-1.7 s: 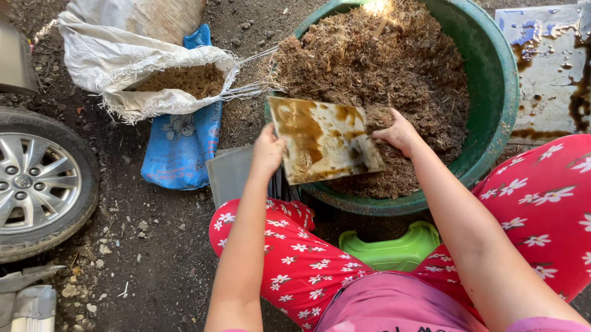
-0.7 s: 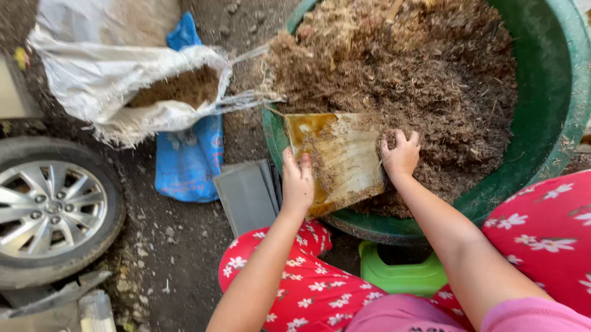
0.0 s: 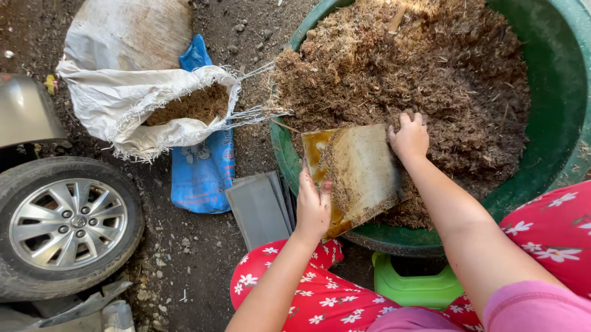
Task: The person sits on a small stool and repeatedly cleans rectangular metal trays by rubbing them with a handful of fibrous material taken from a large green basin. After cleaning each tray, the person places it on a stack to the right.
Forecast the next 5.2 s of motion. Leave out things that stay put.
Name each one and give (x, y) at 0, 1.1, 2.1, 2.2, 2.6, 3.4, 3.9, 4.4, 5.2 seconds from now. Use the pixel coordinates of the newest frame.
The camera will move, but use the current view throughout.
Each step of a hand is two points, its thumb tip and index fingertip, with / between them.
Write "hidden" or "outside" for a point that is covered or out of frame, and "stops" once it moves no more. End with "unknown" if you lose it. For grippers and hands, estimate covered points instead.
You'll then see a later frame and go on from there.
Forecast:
rectangular metal tray: (356, 177) (349, 155) (361, 138) (360, 136) (362, 144) (350, 142) (354, 139) (352, 140) (350, 141)
handful of brown fibrous material: (399, 124) (391, 114) (345, 138) (342, 133) (325, 100) (336, 94) (340, 141) (336, 155) (339, 181)
left hand: (329, 180)/(310, 161) (306, 139)/(309, 132) (309, 115)/(323, 112) (311, 116)/(321, 110) (312, 117)/(317, 112) (301, 115)/(311, 104) (297, 121)/(313, 108) (294, 122)/(308, 109) (297, 124)/(303, 106)
right hand: (389, 126)/(401, 115) (389, 110)/(403, 110) (347, 156)/(329, 131) (345, 147)/(325, 123) (330, 114)/(316, 93) (334, 107)/(337, 82) (348, 153)/(334, 137) (346, 165)/(336, 146) (351, 192)/(330, 180)

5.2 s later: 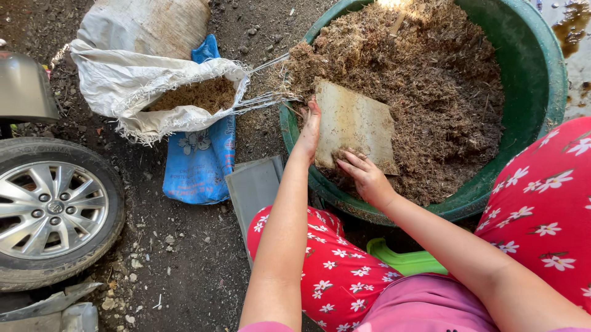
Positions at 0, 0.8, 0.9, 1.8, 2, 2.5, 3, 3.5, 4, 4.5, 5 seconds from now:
rectangular metal tray: (354, 127) (343, 143) (345, 145) (326, 149) (333, 147) (329, 136) (329, 150) (327, 156) (341, 133) (343, 133) (345, 124)
handful of brown fibrous material: (344, 161) (373, 162) (360, 159) hidden hidden (409, 151) (332, 135) (380, 110) (316, 104) (390, 133) (337, 142)
left hand: (311, 104)/(312, 97) (309, 139)/(301, 130) (308, 139)/(302, 129) (289, 150)/(278, 140) (295, 141)/(282, 130) (298, 140)/(284, 130) (294, 166)/(282, 161) (292, 169)/(287, 170) (322, 133)/(303, 132) (324, 140)/(310, 132) (304, 116)/(302, 112)
right hand: (354, 173)/(336, 159) (372, 162)/(377, 150) (361, 170)/(357, 149) (410, 173)/(427, 145) (407, 178)/(425, 149) (394, 163)/(413, 152) (323, 146)/(325, 126) (373, 117)/(373, 108) (320, 117)/(324, 97) (384, 130)/(389, 132) (333, 148)/(338, 140)

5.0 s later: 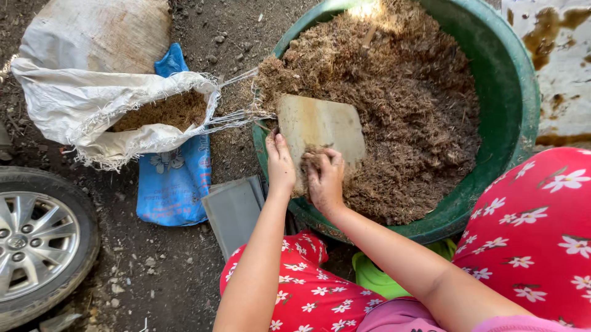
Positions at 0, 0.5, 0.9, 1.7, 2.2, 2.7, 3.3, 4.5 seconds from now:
rectangular metal tray: (321, 141) (317, 145) (291, 152) (286, 173) (293, 172) (299, 165) (301, 169) (312, 145)
handful of brown fibrous material: (315, 159) hidden hidden (325, 174) (374, 143) (389, 162) (347, 142) (291, 129)
left hand: (278, 136)/(276, 129) (279, 141)/(272, 135) (233, 154)/(232, 147) (236, 182)/(231, 178) (238, 185)/(236, 179) (246, 169)/(244, 164) (261, 171)/(253, 163) (266, 133)/(268, 116)
right hand: (311, 165)/(316, 156) (373, 155)/(386, 141) (378, 176)/(401, 156) (320, 194)/(328, 174) (370, 166)/(364, 152) (378, 173)/(390, 156) (349, 141)/(356, 127) (291, 146)/(284, 126)

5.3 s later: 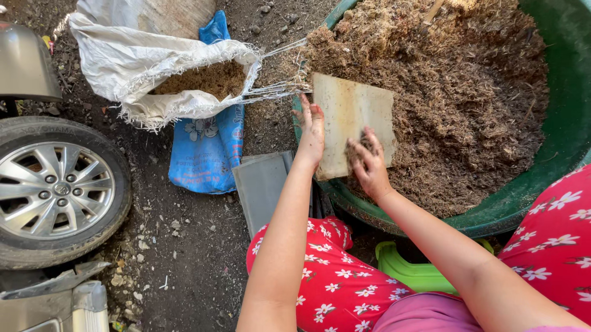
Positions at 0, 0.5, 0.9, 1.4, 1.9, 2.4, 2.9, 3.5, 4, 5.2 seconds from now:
rectangular metal tray: (353, 124) (340, 138) (347, 139) (378, 95) (344, 129) (323, 133) (333, 142) (321, 157) (328, 142) (331, 135)
handful of brown fibrous material: (358, 148) (372, 107) hidden hidden hidden (456, 134) (380, 116) (361, 134) (343, 150) (393, 139)
left hand: (314, 105)/(300, 94) (309, 122)/(295, 112) (313, 136)/(300, 120) (337, 104)/(336, 78) (310, 121)/(326, 123) (278, 134)/(278, 114) (306, 144)/(303, 127) (280, 154)/(281, 153) (290, 133)/(302, 129) (292, 122)/(291, 118)
right hand: (350, 154)/(346, 136) (363, 110)/(364, 92) (392, 114)/(392, 91) (415, 151)/(427, 118) (429, 169)/(440, 121) (438, 164)/(443, 133) (378, 134)/(382, 103) (357, 151)/(356, 137) (338, 158)/(343, 146) (383, 151)/(391, 134)

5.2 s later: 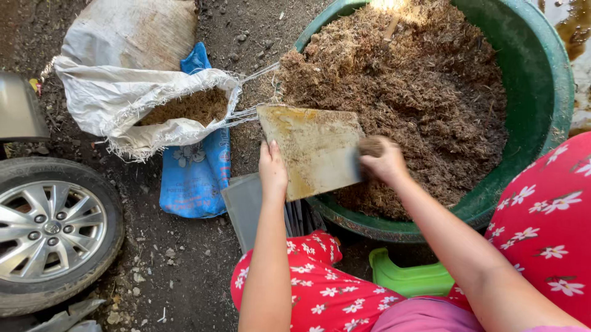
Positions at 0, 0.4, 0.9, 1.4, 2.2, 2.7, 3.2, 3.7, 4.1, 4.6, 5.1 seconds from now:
rectangular metal tray: (312, 150) (318, 153) (326, 142) (325, 134) (335, 141) (332, 134) (323, 127) (322, 127) (328, 132) (327, 136) (316, 160)
handful of brown fibrous material: (371, 148) (303, 136) (351, 113) (341, 123) (307, 69) (339, 88) (325, 137) (325, 138) (317, 162) (315, 170) (366, 131)
left hand: (273, 141)/(272, 138) (279, 147)/(267, 135) (312, 131)/(293, 113) (288, 114)/(291, 104) (301, 109)/(303, 103) (301, 106)/(302, 101) (284, 112)/(300, 107) (286, 111)/(303, 108) (286, 121)/(304, 117) (286, 125)/(307, 123) (274, 153)/(275, 155)
right hand: (364, 160)/(370, 144) (304, 137)/(298, 126) (343, 108)/(346, 105) (335, 127)/(335, 120) (303, 90)/(306, 77) (330, 84)/(333, 79) (318, 143)/(317, 133) (322, 152)/(324, 143) (316, 180)/(314, 170) (315, 187)/(313, 176) (357, 131)/(368, 128)

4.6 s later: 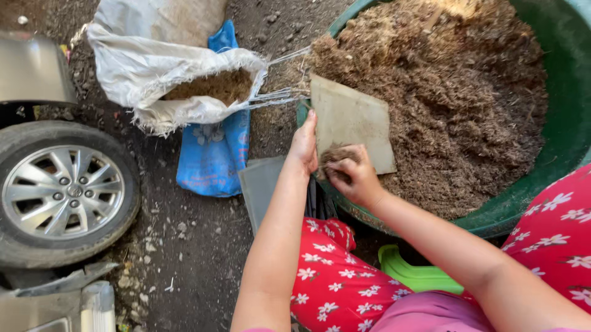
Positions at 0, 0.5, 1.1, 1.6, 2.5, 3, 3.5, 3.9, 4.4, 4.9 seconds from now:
rectangular metal tray: (352, 126) (337, 150) (342, 149) (340, 142) (328, 160) (332, 165) (332, 161) (339, 156) (335, 151) (335, 153)
handful of brown fibrous material: (336, 160) (391, 125) (395, 109) (376, 121) (341, 143) (387, 133) (331, 146) (385, 114) hidden hidden
left hand: (311, 111)/(332, 111) (296, 139)/(296, 140) (307, 140)/(307, 138) (279, 133)/(282, 128) (278, 159)/(279, 160) (276, 165)/(279, 166) (278, 161)/(279, 163) (293, 149)/(288, 148) (294, 143)/(290, 141) (295, 145)/(298, 143)
right hand: (335, 176)/(334, 165) (382, 124)/(394, 123) (381, 112)/(387, 109) (440, 128)/(474, 97) (342, 155)/(339, 139) (400, 131)/(388, 118) (312, 156)/(309, 140) (383, 124)/(382, 110) (356, 144)/(360, 133) (385, 150)/(380, 138)

